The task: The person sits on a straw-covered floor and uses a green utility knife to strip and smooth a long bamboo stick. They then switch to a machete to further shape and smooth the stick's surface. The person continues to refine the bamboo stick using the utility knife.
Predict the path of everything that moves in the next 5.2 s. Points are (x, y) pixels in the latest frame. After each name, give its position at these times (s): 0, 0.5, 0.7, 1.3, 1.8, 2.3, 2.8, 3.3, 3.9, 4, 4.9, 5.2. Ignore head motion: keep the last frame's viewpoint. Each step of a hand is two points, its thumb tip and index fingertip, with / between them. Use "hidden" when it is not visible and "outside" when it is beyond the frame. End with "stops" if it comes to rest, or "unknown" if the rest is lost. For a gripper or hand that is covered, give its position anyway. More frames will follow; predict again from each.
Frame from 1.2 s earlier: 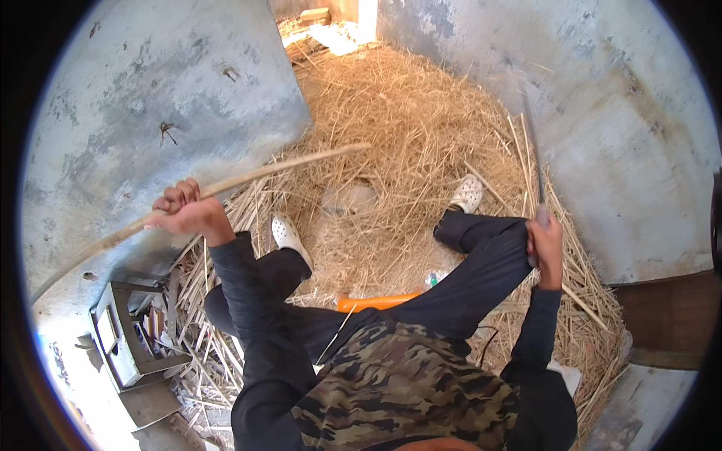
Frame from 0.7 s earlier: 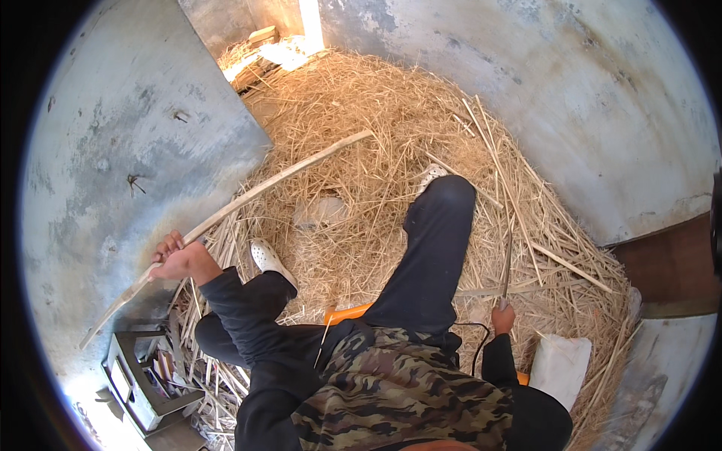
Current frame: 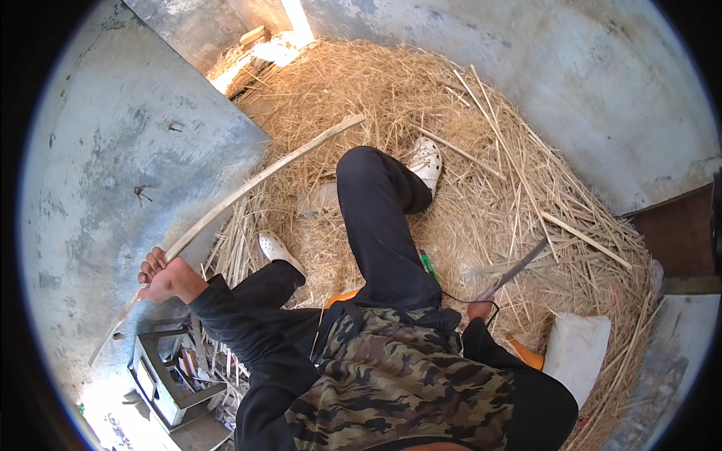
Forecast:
long bamboo stick: (217, 210) (225, 219) (230, 219) (229, 205) (227, 188) (256, 130) (235, 121) (164, 131) (199, 177) (205, 177) (285, 209) (275, 212)
green utility knife: (428, 265) (428, 265) (424, 263) (467, 194) (313, 107) (360, 53) (384, 42) (273, 155) (314, 54) (320, 53) (308, 96) (287, 136)
left hand: (136, 300)/(146, 276) (142, 303)/(153, 282) (150, 305)/(158, 284) (172, 292)/(173, 269) (189, 250)/(194, 217) (248, 190)/(233, 195) (185, 248)/(169, 245) (108, 118)/(133, 93) (197, 198)/(210, 225) (204, 203)/(217, 230) (279, 230)/(305, 223) (272, 217)/(286, 204)
right hand: (475, 298)/(489, 289) (437, 287)/(446, 285) (422, 280)/(433, 276) (456, 202)/(455, 208) (280, 110)/(279, 125) (330, 48)/(322, 64) (360, 30)/(346, 46) (276, 144)/(271, 173) (317, 76)/(312, 58) (322, 77)/(317, 58) (291, 105)/(297, 108) (285, 144)/(296, 141)

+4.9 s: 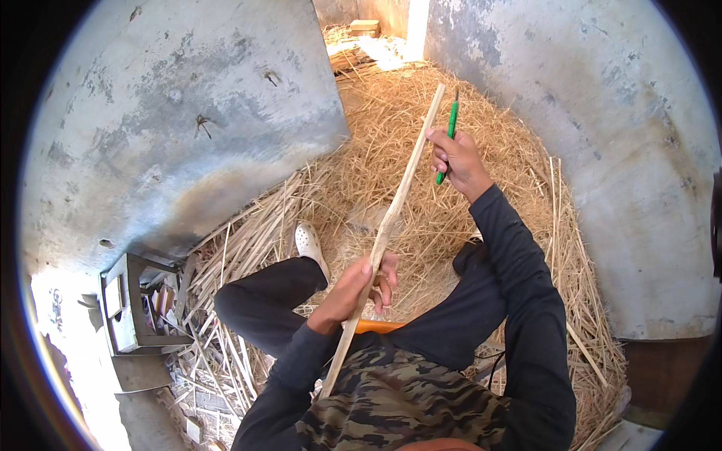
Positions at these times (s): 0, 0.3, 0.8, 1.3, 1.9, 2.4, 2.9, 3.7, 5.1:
long bamboo stick: (384, 235) (368, 231) (366, 236) (373, 248) (358, 249) (361, 257) (364, 258) (362, 252) (358, 257)
green utility knife: (449, 135) (414, 164) (396, 216) (406, 189) (384, 219) (392, 208) (400, 186) (400, 191) (390, 218)
left hand: (371, 253)/(395, 256) (367, 236)/(380, 227) (364, 245)/(374, 233) (371, 263)/(379, 246) (364, 272)/(358, 246) (364, 277)/(359, 251) (365, 281)/(360, 253) (361, 272)/(366, 251) (363, 288)/(359, 259)
right hand: (427, 133)/(430, 139) (407, 169)/(412, 169) (381, 226)/(412, 219) (382, 211)/(416, 206) (368, 233)/(399, 225) (370, 223)/(400, 216) (374, 215)/(406, 209) (374, 216)/(402, 209) (378, 221)/(398, 217)

